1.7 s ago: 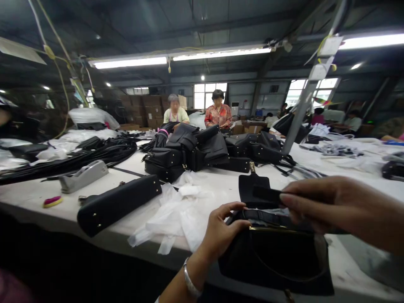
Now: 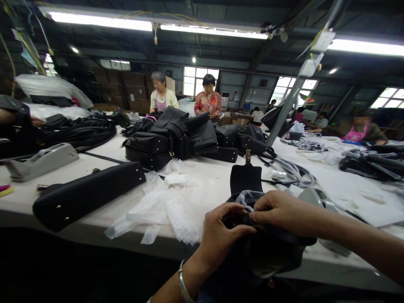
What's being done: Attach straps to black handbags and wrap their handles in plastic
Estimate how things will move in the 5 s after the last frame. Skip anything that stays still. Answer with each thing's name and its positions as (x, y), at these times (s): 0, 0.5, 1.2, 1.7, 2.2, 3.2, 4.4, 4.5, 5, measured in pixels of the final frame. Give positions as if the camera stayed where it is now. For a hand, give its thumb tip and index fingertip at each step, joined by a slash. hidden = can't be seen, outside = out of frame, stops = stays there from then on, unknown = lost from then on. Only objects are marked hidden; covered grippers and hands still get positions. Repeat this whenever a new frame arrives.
black handbag: (262, 242) (262, 244) (255, 238) (260, 240) (272, 239) stops
black strap with plastic-wrapped handle: (268, 221) (268, 220) (258, 215) (260, 200) (271, 183) (291, 178) (306, 171) (311, 170) (316, 172)
left hand: (257, 231)/(247, 212) (254, 226)/(245, 209) (232, 220)/(242, 219) (166, 220)/(167, 216) (277, 182)/(277, 194) (295, 193)/(289, 203) (296, 180)/(300, 165) (299, 174)/(307, 169) (287, 179)/(294, 178)
right hand: (251, 217)/(266, 229) (249, 210)/(264, 223) (259, 225)/(251, 220) (267, 207)/(257, 204) (276, 178)/(257, 172) (301, 170)/(285, 160) (322, 157)/(294, 167) (327, 158)/(296, 169) (269, 207)/(270, 221)

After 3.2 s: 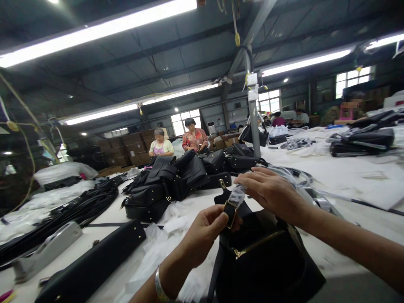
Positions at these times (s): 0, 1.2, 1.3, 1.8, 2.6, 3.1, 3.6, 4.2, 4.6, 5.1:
black handbag: (268, 257) (268, 257) (268, 257) (268, 257) (268, 257) (264, 271) (265, 269) (267, 272) (274, 272) (278, 273)
black strap with plastic-wrapped handle: (237, 198) (236, 191) (236, 190) (244, 189) (244, 180) (240, 182) (248, 182) (249, 187) (247, 186) (267, 201)
left hand: (230, 212)/(240, 220) (232, 200)/(230, 188) (231, 195)/(234, 190) (224, 202)/(230, 199) (217, 218)/(220, 218) (216, 236)/(220, 236) (226, 258)/(221, 239) (221, 264)/(222, 260) (223, 260)/(225, 256) (227, 276)/(229, 273)
right hand: (247, 187)/(234, 183) (238, 179)/(230, 189) (238, 179)/(230, 192) (222, 230)/(231, 243) (228, 219)/(220, 206) (232, 240)/(223, 213) (229, 229)/(230, 233) (227, 258)/(225, 256) (228, 262)/(235, 268) (235, 264)/(239, 270)

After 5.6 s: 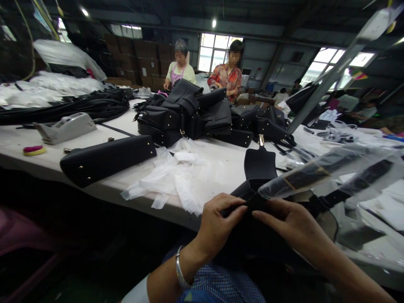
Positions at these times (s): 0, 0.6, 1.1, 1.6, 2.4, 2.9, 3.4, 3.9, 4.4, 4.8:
black handbag: (278, 226) (280, 224) (276, 223) (274, 227) (282, 221) (293, 199) (288, 203) (285, 196) (284, 200) (289, 199)
black strap with plastic-wrapped handle: (338, 162) (342, 162) (334, 158) (344, 172) (342, 165) (283, 156) (291, 121) (307, 140) (321, 157) (309, 153)
left hand: (246, 207)/(249, 205) (249, 203)/(250, 200) (250, 200)/(246, 196) (251, 205)/(244, 203) (253, 203)/(246, 193) unknown
right hand: (252, 212)/(252, 214) (252, 209)/(251, 210) (252, 204)/(248, 204) (254, 210)/(251, 212) (255, 206)/(246, 203) (279, 250)/(265, 232) (311, 203)/(290, 192) (306, 218)/(293, 205) (246, 209)/(235, 215) (249, 212)/(235, 218)

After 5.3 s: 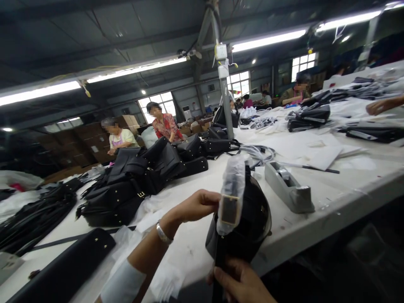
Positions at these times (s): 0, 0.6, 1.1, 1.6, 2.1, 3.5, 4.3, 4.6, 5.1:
black handbag: (241, 223) (246, 221) (242, 220) (245, 222) (246, 218) (237, 223) (238, 219) (236, 217) (232, 211)
black strap with plastic-wrapped handle: (235, 175) (249, 173) (250, 173) (256, 177) (246, 173) (234, 174) (237, 173) (221, 165) (208, 160)
small clear plastic sleeve: hidden hidden hidden (194, 228) (204, 267) outside outside (204, 299) (206, 257)
left hand: (227, 207)/(235, 204) (186, 208)/(188, 202) (190, 204)/(186, 203) (200, 225)/(196, 215) (206, 261)/(204, 257) outside outside/(199, 299) (206, 269)/(205, 263) (203, 238)/(204, 236)
right hand: (213, 265)/(207, 278) (216, 271)/(212, 274) (215, 270)/(213, 274) (215, 274)/(210, 273) (211, 276)/(214, 289) (208, 270)/(206, 263) (209, 270)/(206, 264) (214, 261)/(213, 269) (206, 262)/(205, 257)

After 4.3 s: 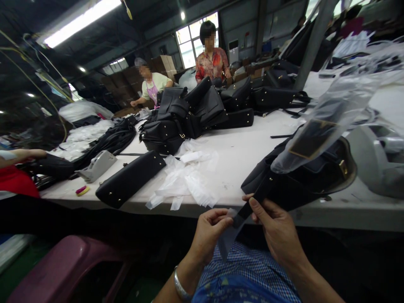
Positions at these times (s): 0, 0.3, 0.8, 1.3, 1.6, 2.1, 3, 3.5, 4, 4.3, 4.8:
black handbag: (300, 173) (296, 170) (290, 164) (289, 161) (288, 160) (290, 167) (290, 176) (295, 172) (287, 181) stops
black strap with plastic-wrapped handle: (331, 116) (304, 105) (280, 97) (283, 93) (277, 91) (297, 102) (317, 110) (314, 113) (306, 118) (298, 120) (302, 118)
small clear plastic sleeve: (229, 233) (240, 215) (246, 192) (248, 189) (247, 187) (252, 194) (261, 195) (260, 193) (258, 194) stops
left hand: (235, 219)/(233, 214) (247, 199)/(244, 195) (248, 177)/(247, 177) (252, 166)/(251, 168) (250, 159)/(251, 163) (254, 183)/(254, 187) (255, 215)/(263, 207) (265, 198)/(263, 203) (262, 199)/(260, 198) (261, 199)/(258, 201) (261, 200)/(259, 201)
right hand: (249, 201)/(245, 197) (256, 196)/(250, 202) (246, 195)/(243, 192) (256, 180)/(252, 179) (253, 171)/(251, 174) (257, 181)/(257, 185) (262, 186)/(265, 208) (267, 192)/(268, 209) outside outside outside

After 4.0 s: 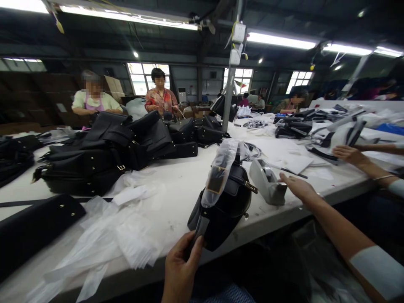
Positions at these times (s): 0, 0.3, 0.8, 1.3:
right hand: (280, 173)/(279, 177) (279, 171)/(277, 174) (284, 191)/(284, 198) (227, 247)/(226, 259)

